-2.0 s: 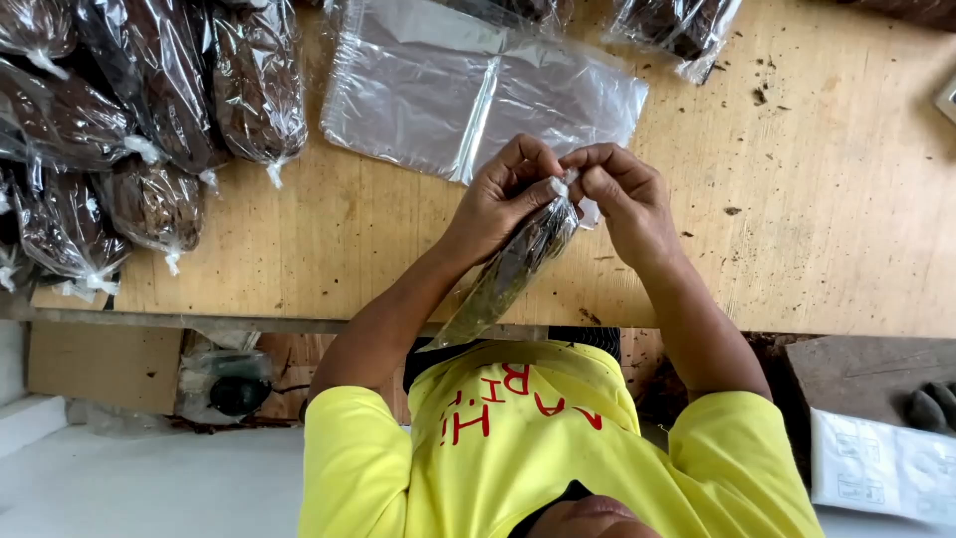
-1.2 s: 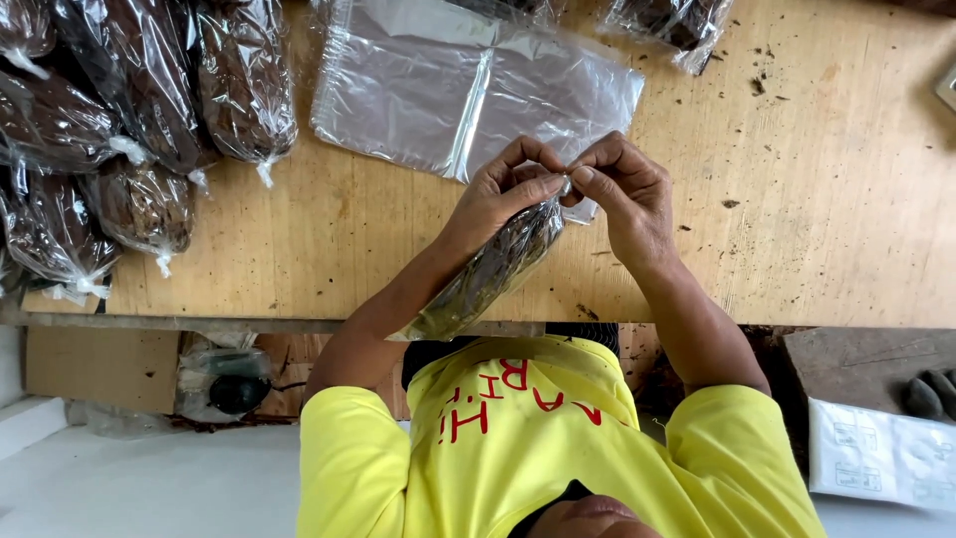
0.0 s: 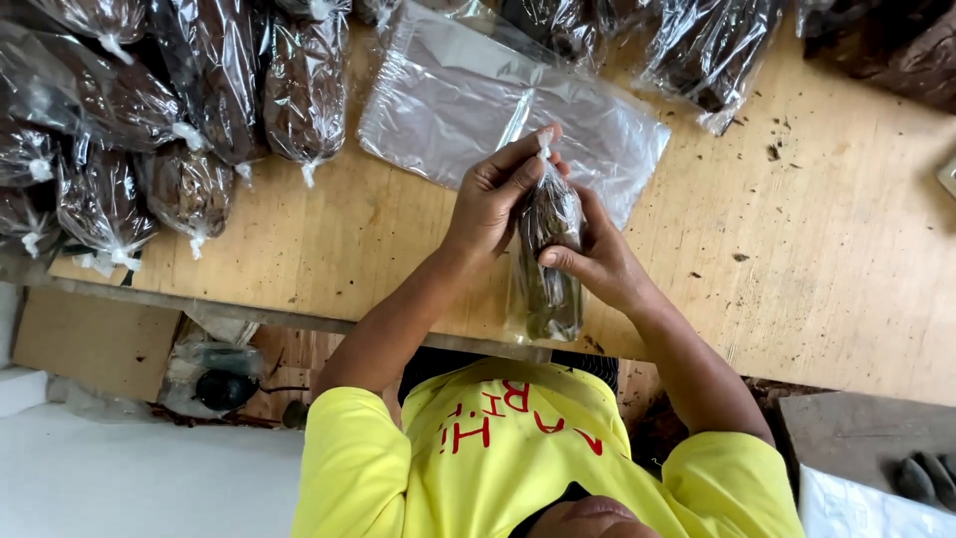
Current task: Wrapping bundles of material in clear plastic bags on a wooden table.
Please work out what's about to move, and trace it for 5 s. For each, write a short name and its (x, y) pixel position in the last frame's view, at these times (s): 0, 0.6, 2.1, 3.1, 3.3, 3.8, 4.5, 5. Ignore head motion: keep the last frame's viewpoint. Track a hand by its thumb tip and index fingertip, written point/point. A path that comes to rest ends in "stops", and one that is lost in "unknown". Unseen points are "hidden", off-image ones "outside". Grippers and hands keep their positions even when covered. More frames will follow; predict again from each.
knotted clear bag of brown leaves: (550, 251) (560, 246) (585, 142) (584, 128) (584, 128) (589, 140) (629, 148) (639, 162)
left hand: (547, 162)/(550, 131) (517, 135)/(518, 132) (520, 142)/(497, 103) (524, 131)/(537, 117) (524, 129)/(537, 117) (532, 150)/(528, 126) (557, 181)/(540, 142) (577, 236)/(593, 189)
right hand: (537, 260)/(551, 186) (546, 249)/(558, 192) (635, 184)/(681, 126) (639, 177)/(649, 187) (649, 172)/(651, 179) (667, 172)/(673, 192) (699, 165)/(699, 168) (876, 144)/(845, 147)

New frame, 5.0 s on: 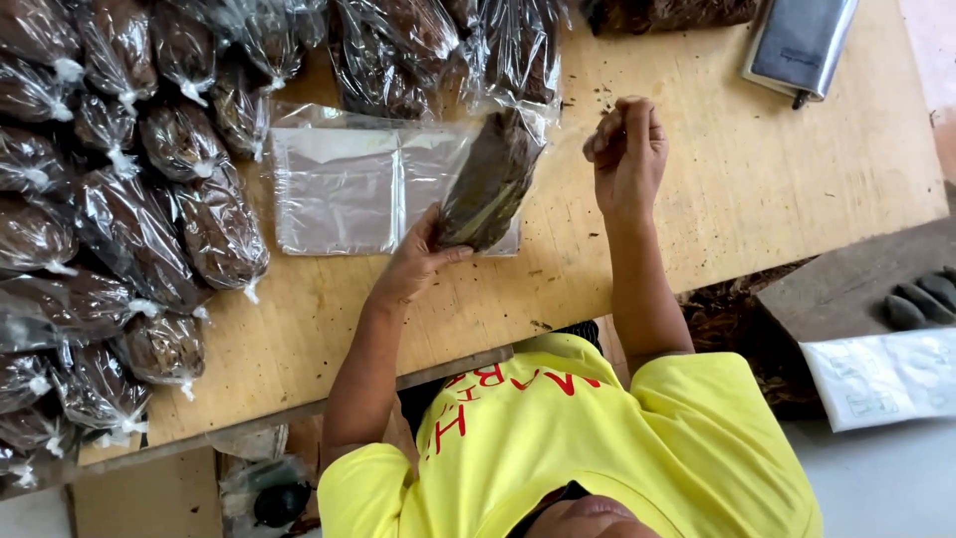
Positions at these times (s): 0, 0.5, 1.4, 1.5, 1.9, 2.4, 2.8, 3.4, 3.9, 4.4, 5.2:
knotted clear bag of brown leaves: (490, 179) (491, 180) (426, 248) (428, 247) (422, 217) (419, 177) (450, 140) (264, 75) hidden hidden hidden
left hand: (471, 254)/(468, 213) (490, 258)/(475, 220) (362, 221)/(356, 164) (352, 211)/(357, 165) (335, 147)/(350, 126) (348, 144)/(347, 154) (469, 204)/(452, 182) (320, 138)/(326, 109) outside (464, 210)/(477, 200) (491, 219)/(496, 206)
right hand: (638, 99)/(620, 109) (546, 143)/(553, 117) (451, 286)/(446, 265) (457, 282)/(443, 252) (451, 261)/(447, 204) (445, 237)/(449, 192) (480, 217)/(489, 175) (472, 220)/(459, 212) (473, 217)/(461, 217) (482, 212)/(470, 200) (543, 169)/(538, 160)

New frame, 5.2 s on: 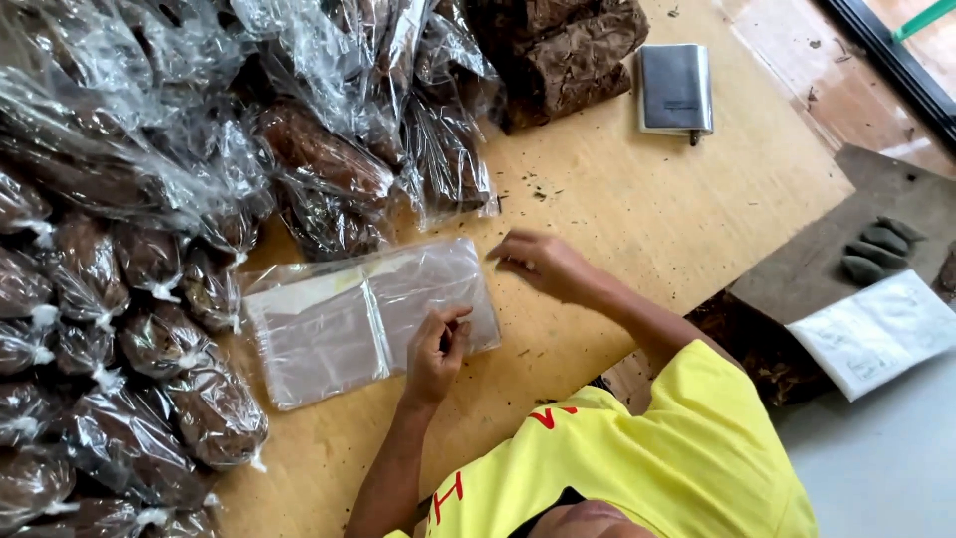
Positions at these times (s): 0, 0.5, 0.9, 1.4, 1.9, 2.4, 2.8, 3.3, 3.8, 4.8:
rolled bundle of brown leaves: (583, 45) (583, 45) (584, 48) (587, 100) (497, 262) (456, 273) (447, 270) (460, 301) (526, 214) (481, 263)
left hand: (465, 324)/(466, 311) (473, 324)/(477, 313) (475, 325)/(478, 314) (474, 331)/(478, 319) (481, 292)/(462, 259) (451, 290)/(423, 270) (455, 285)/(425, 273) (428, 296)/(396, 257) (457, 291)/(440, 285) (440, 293)/(434, 296)
right hand: (497, 269)/(490, 262) (589, 135)/(543, 95) (598, 92)/(562, 27) (570, 113)/(568, 82) (495, 264)/(486, 238) (466, 301)/(448, 232) (448, 348)/(443, 250) (473, 313)/(447, 290) (521, 234)/(504, 245) (460, 288)/(463, 284)

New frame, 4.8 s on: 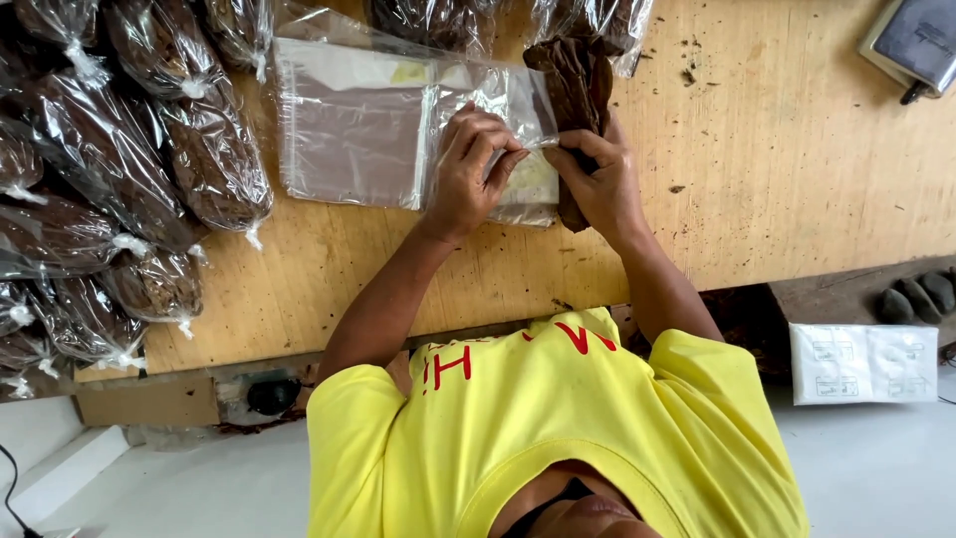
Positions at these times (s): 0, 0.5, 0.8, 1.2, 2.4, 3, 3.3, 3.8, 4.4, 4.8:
rolled bundle of brown leaves: (578, 127) (581, 125) (674, 90) (578, 127) (596, 129) (565, 207) (530, 191) (547, 215) (549, 220) (526, 207)
clear plastic bag: (424, 130) (432, 126) (428, 132) (426, 127) (423, 134) (430, 136) (428, 131) (435, 140) (483, 154) (508, 167)
left hand: (526, 145)/(517, 146) (394, 117)/(394, 106) (486, 136)/(483, 133) (536, 158)/(524, 141) (473, 174)/(478, 179) (487, 211)/(522, 141) (475, 215)/(514, 137) (501, 227)/(553, 198) (526, 262)/(573, 238) (531, 277)/(585, 256)
right hand: (548, 149)/(553, 145) (546, 149)/(561, 152) (636, 106)/(632, 111) (543, 155)/(546, 149) (571, 152)/(581, 152) (564, 238)/(551, 222) (546, 223)/(509, 211) (540, 227)/(525, 196) (543, 215)/(530, 214) (503, 234)/(494, 169)

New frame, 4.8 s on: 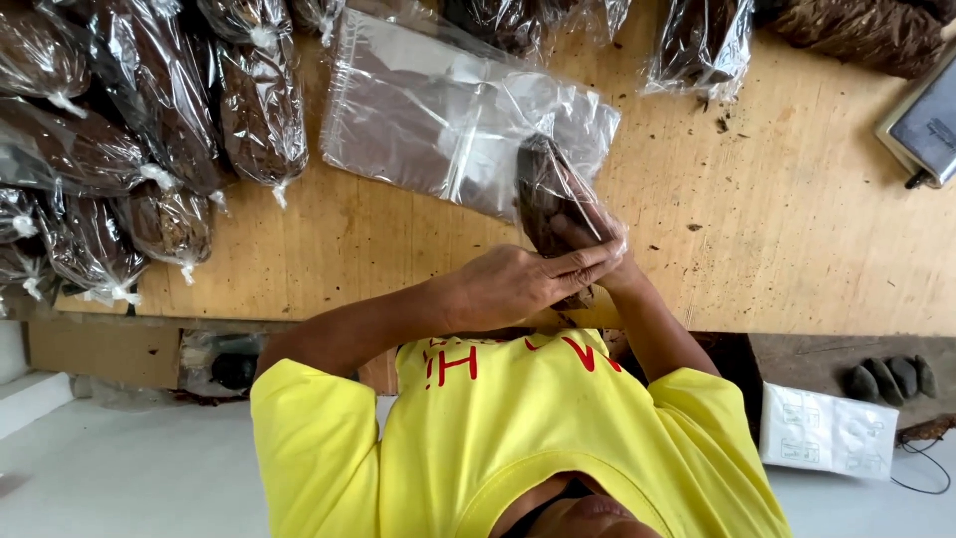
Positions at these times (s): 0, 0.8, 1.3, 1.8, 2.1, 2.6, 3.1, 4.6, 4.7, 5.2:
rolled bundle of brown leaves: (559, 212) (627, 167) (710, 156) (587, 195) (603, 192) (560, 203) (549, 189) (464, 115) (452, 114) (503, 149)
clear plastic bag: (547, 172) (651, 178) (723, 174) (608, 199) (615, 198) (577, 207) (567, 192) (493, 117) (483, 116) (546, 150)
left hand: (558, 276)/(617, 263) (577, 201)/(576, 158) (492, 137)/(476, 113) (564, 178)/(521, 87) (508, 128)/(509, 134) (566, 185)/(538, 119) (551, 152)/(530, 145) (491, 127)/(474, 107) (474, 124)/(457, 103) (504, 155)/(504, 137)
right hand: (532, 234)/(535, 171) (574, 172)/(592, 123) (604, 176)/(618, 134) (598, 187)/(608, 143) (602, 187)/(631, 132) (555, 201)/(566, 184) (560, 208)/(578, 149) (661, 179)/(744, 101) (719, 154)/(767, 102) (577, 248)/(562, 151)

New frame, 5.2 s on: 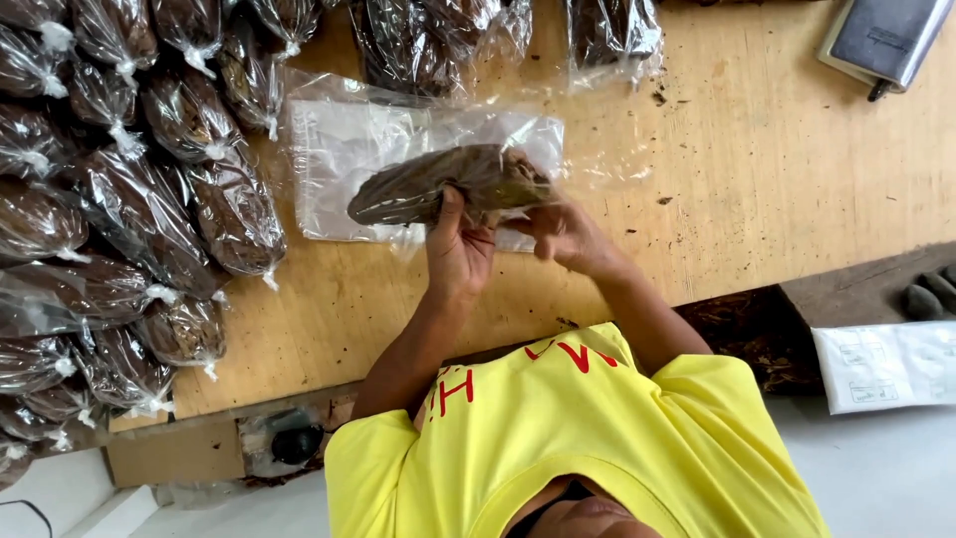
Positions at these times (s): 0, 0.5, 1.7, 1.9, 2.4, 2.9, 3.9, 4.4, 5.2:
rolled bundle of brown leaves: (451, 185) (486, 195) (454, 193) (456, 202) (530, 263) (513, 286) (502, 322) (526, 316) hidden
clear plastic bag: (485, 176) (519, 169) (480, 158) (479, 173) (509, 253) (510, 266) (503, 294) (541, 291) (559, 268)
left hand: (453, 190)/(450, 174) (473, 208)/(479, 188) (420, 214)/(423, 189) (437, 216)/(435, 194) (527, 330)/(470, 165) (540, 236)/(547, 232) (542, 256)/(537, 294) (570, 296)/(538, 317) (531, 286)/(523, 273)
right hand: (532, 260)/(500, 173) (656, 84)/(627, 67) (585, 159)/(554, 49) (527, 117)/(516, 88) (502, 203)/(486, 202) (452, 136)/(439, 161) (511, 269)/(489, 251) (556, 283)/(543, 273) (654, 291)/(593, 271)

